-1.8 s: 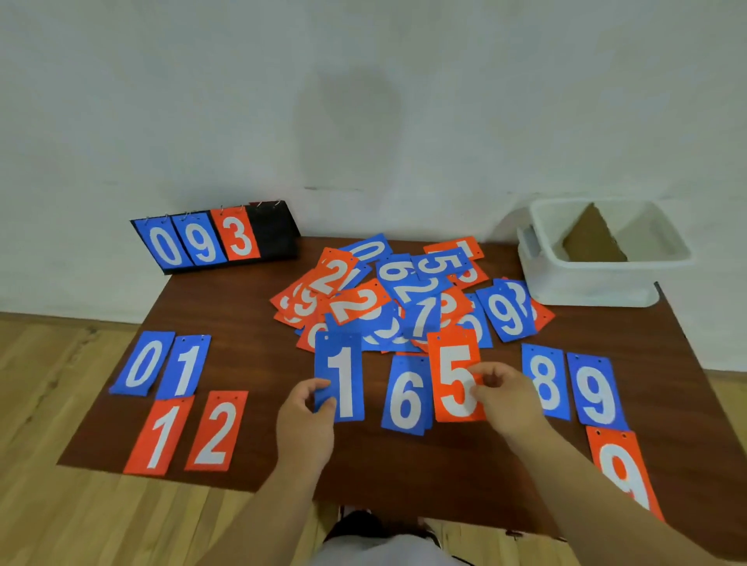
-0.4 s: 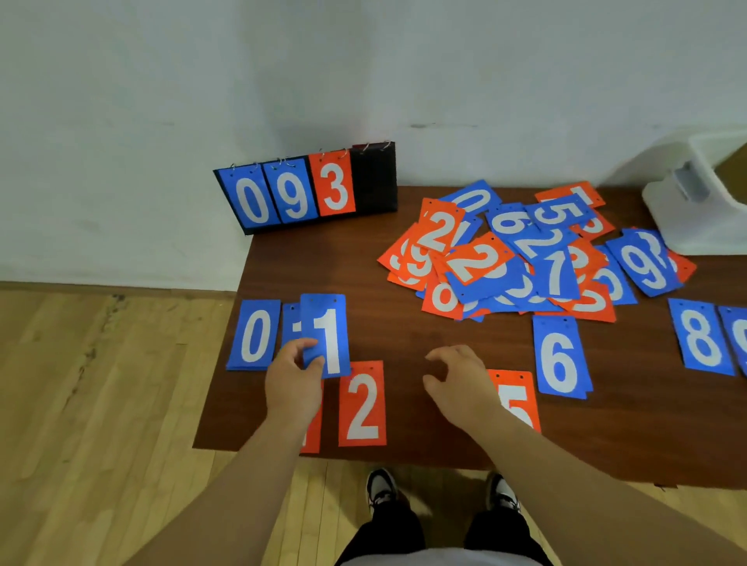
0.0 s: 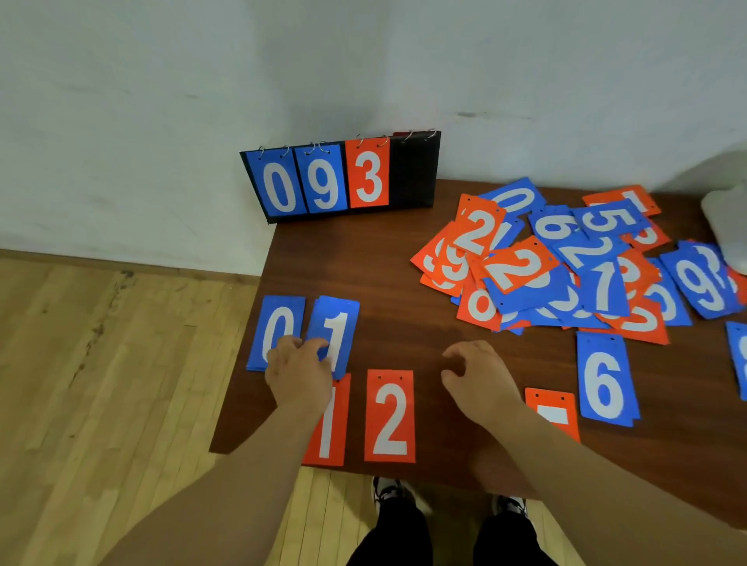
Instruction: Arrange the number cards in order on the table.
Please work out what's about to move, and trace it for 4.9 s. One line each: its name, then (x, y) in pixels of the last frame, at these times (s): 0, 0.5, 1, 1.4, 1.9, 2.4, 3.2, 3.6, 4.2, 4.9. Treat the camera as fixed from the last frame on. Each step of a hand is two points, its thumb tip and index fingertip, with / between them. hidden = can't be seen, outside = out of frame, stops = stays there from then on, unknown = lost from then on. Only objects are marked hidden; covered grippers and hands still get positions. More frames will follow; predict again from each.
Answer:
red 2 card: (519, 265) (519, 265) (519, 265) (530, 260) (524, 265) (527, 220) (341, 355) (391, 416) (392, 402) (392, 402)
blue 5 card: (610, 219) (610, 219) (610, 219) (612, 216) (620, 215) (628, 235) (464, 351) (459, 400) (506, 398) (569, 366)
left hand: (326, 357)/(319, 340) (420, 331)/(400, 304) (548, 278)/(522, 251) (546, 269)/(529, 237) (532, 256)/(520, 222) (530, 195)/(522, 170) (330, 346)/(326, 315) (388, 404)/(386, 376) (482, 402)/(496, 387) (560, 375)/(555, 345)
right hand: (445, 369)/(444, 352) (511, 336)/(521, 310) (663, 286)/(672, 267) (630, 214)/(645, 212) (645, 210)/(650, 202) (662, 225)/(667, 212) (481, 327)/(481, 311) (470, 374)/(468, 356) (523, 375)/(517, 356) (616, 365)/(614, 347)

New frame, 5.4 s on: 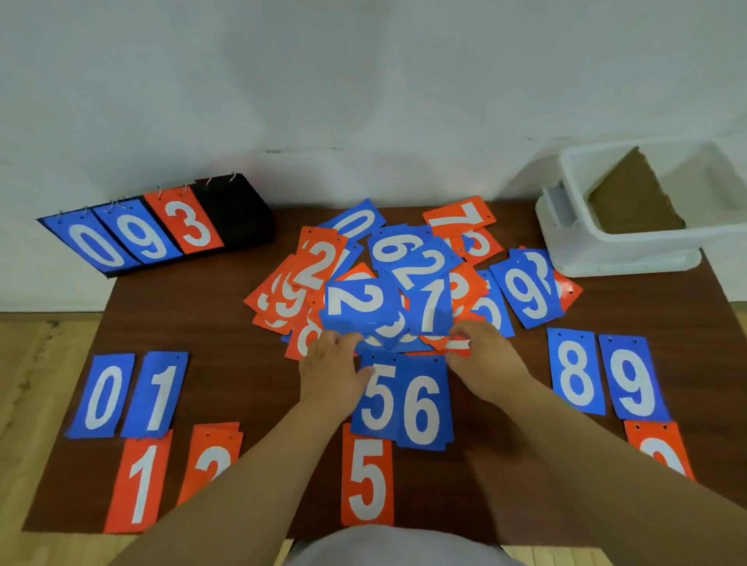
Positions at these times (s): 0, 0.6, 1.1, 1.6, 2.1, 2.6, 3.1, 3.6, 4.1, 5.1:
blue 2 card: (361, 302) (373, 297) (372, 299) (375, 273) (473, 341) (468, 349) (286, 374) (213, 376) (223, 380) (220, 376)
blue 9 card: (525, 292) (520, 284) (518, 281) (491, 282) (624, 362) (624, 356) (632, 373) stops
left hand: (373, 361)/(357, 331) (373, 314)/(365, 279) (372, 305)/(367, 272) (367, 259)/(364, 239) (465, 343)/(468, 309) (461, 354)/(465, 321) (276, 382)/(266, 351) (182, 392)/(190, 367) (208, 384)/(206, 359) (383, 341)/(369, 309)
right hand: (448, 350)/(450, 330) (512, 303)/(532, 287) (526, 280)/(526, 272) (506, 282)/(507, 270) (655, 364)/(652, 351) (620, 357)/(627, 348) (309, 374)/(304, 365) (228, 375)/(219, 368) (245, 374)/(256, 355) (489, 341)/(499, 327)

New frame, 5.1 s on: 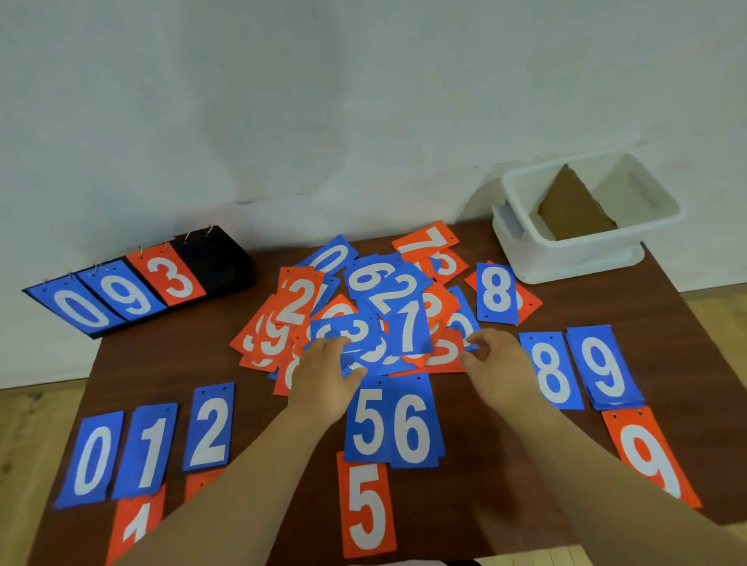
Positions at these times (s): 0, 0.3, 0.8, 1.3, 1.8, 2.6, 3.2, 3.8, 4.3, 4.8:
blue 3 card: (344, 331) (349, 331) (348, 333) (336, 319) (395, 372) (401, 400) (272, 399) (272, 424) (267, 418) (267, 418)
blue 7 card: (409, 327) (408, 326) (421, 325) (461, 311) (513, 386) (507, 390) stops
left hand: (363, 364)/(347, 335) (344, 340)/(335, 313) (345, 331)/(340, 304) (317, 310)/(320, 293) (386, 380)/(376, 345) (389, 411)/(387, 373) (251, 416)/(251, 383) (231, 440)/(231, 410) (268, 414)/(257, 382) (384, 371)/(362, 340)
right hand: (461, 351)/(469, 337) (412, 329)/(426, 315) (413, 334)/(427, 311) (464, 317)/(472, 295) (528, 392)/(530, 357) (430, 394)/(428, 381) (289, 394)/(281, 383) (279, 417)/(283, 398) (339, 394)/(351, 365) (484, 347)/(494, 324)

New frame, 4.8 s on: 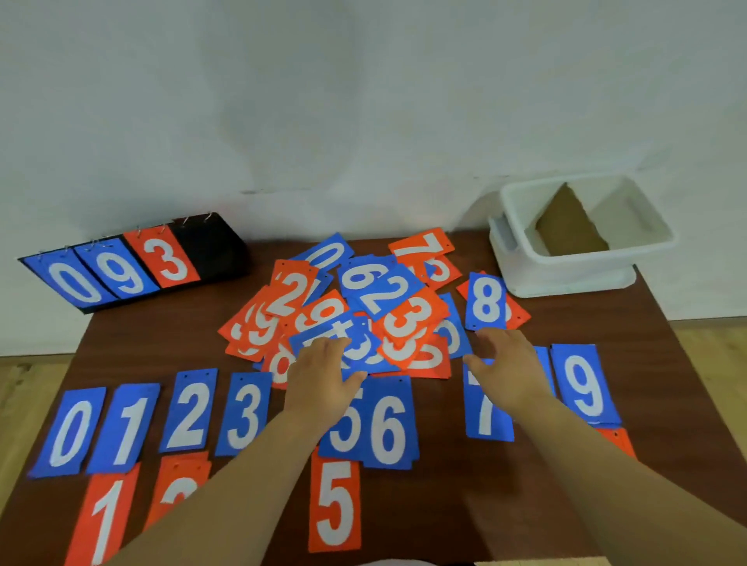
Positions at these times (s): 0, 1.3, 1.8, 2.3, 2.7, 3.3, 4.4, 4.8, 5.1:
blue 2 card: (388, 293) (382, 272) (356, 276) (352, 340) (283, 356) (201, 405) (188, 404) stops
blue 8 card: (487, 302) (484, 300) (431, 335) (359, 410) (165, 433) (58, 457) (513, 407) (533, 384) (533, 386)
left hand: (365, 370)/(347, 338) (380, 281)/(382, 270) (364, 290)/(361, 269) (337, 401)/(346, 360) (141, 433)/(150, 405) (52, 474)/(31, 459) (493, 420)/(499, 399) (515, 399)/(516, 378) (499, 391)/(491, 370)
right hand: (466, 355)/(479, 333) (479, 320)/(493, 301) (452, 327)/(435, 312) (375, 348)/(364, 331) (300, 349)/(300, 330) (198, 406)/(201, 381) (529, 418)/(532, 397) (552, 387)/(543, 368) (552, 385)/(545, 372)

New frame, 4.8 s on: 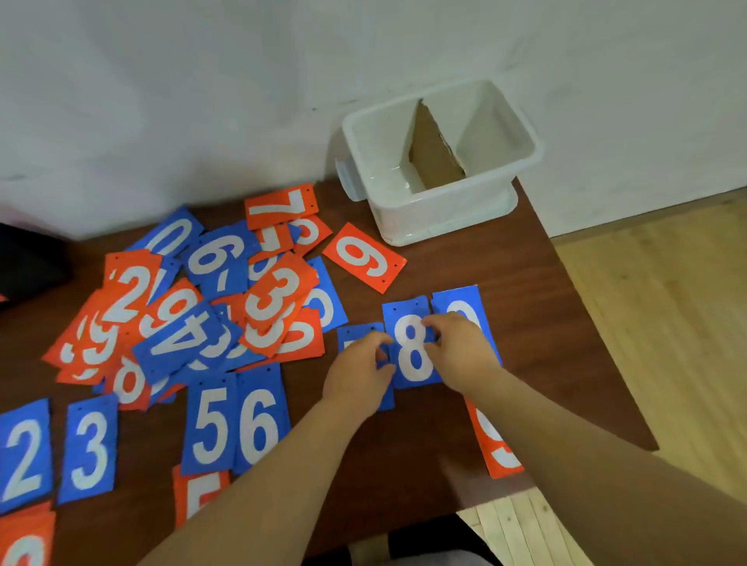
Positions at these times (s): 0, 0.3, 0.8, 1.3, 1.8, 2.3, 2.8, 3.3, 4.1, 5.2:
red 3 card: hidden hidden hidden hidden hidden (95, 236) (43, 219) (9, 318) (62, 352) (93, 556)
blue 6 card: (218, 254) (218, 254) (218, 254) (218, 254) (218, 261) (216, 238) (199, 229) (110, 287) (21, 413) outside
red 2 card: (128, 289) (128, 289) (128, 289) (128, 289) (150, 293) (118, 276) (149, 276) stops
left hand: (390, 365)/(391, 341) (372, 360)/(364, 337) (157, 348)/(135, 325) (112, 295)/(89, 280) (134, 267)/(110, 241) (87, 235)/(64, 219) outside/(0, 203) outside outside outside
right hand: (431, 342)/(425, 321) (431, 340)/(427, 325) (265, 315)/(276, 284) (210, 264)/(217, 235) (217, 260)/(213, 231) (218, 225)/(217, 213) (197, 209)/(192, 202) (109, 270)/(75, 248) (73, 304)/(55, 302) (70, 524)/(52, 506)

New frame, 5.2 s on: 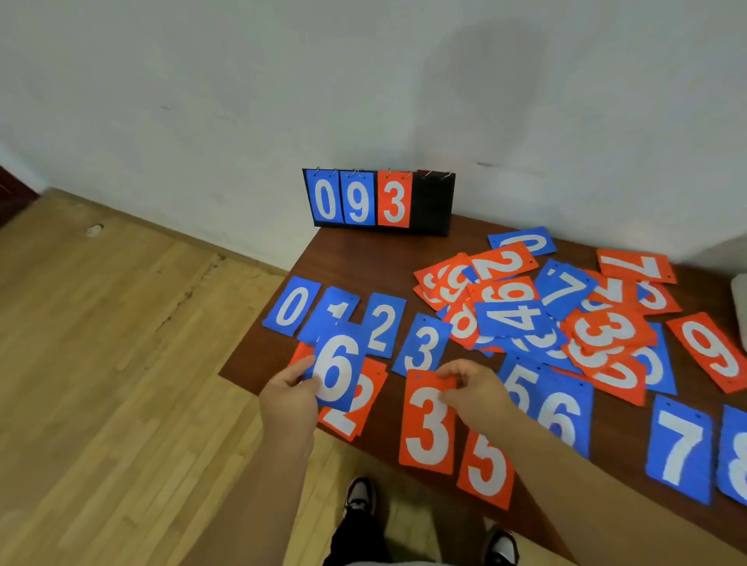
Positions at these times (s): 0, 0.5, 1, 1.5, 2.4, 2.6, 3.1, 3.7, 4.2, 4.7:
red 3 card: (428, 421) (393, 423) (396, 443) stops
blue 6 card: (335, 365) (318, 340) (441, 367) (576, 413) (571, 419) stops
blue 7 card: (564, 289) (564, 289) (564, 289) (564, 289) (564, 289) (564, 289) (574, 283) (569, 292) (595, 251) (611, 353)
red 7 card: (612, 291) (612, 291) (612, 291) (612, 291) (612, 291) (612, 291) (612, 291) (612, 285) (689, 278) (743, 433)
left hand: (317, 376)/(312, 357) (301, 343)/(298, 334) (414, 360)/(419, 346) (461, 375)/(446, 341) (509, 358)/(491, 324) (525, 335)/(508, 304) (582, 289)/(562, 259) (571, 287)/(565, 251) (596, 230)/(599, 221) (612, 332)/(626, 312)
right hand: (441, 390)/(437, 371) (394, 395)/(407, 379) (460, 376)/(465, 363) (603, 419)/(595, 403) (613, 389)/(610, 373) (641, 371)/(648, 352) (668, 326)/(678, 319) (618, 290)/(644, 278) (707, 285)/(714, 277) outside

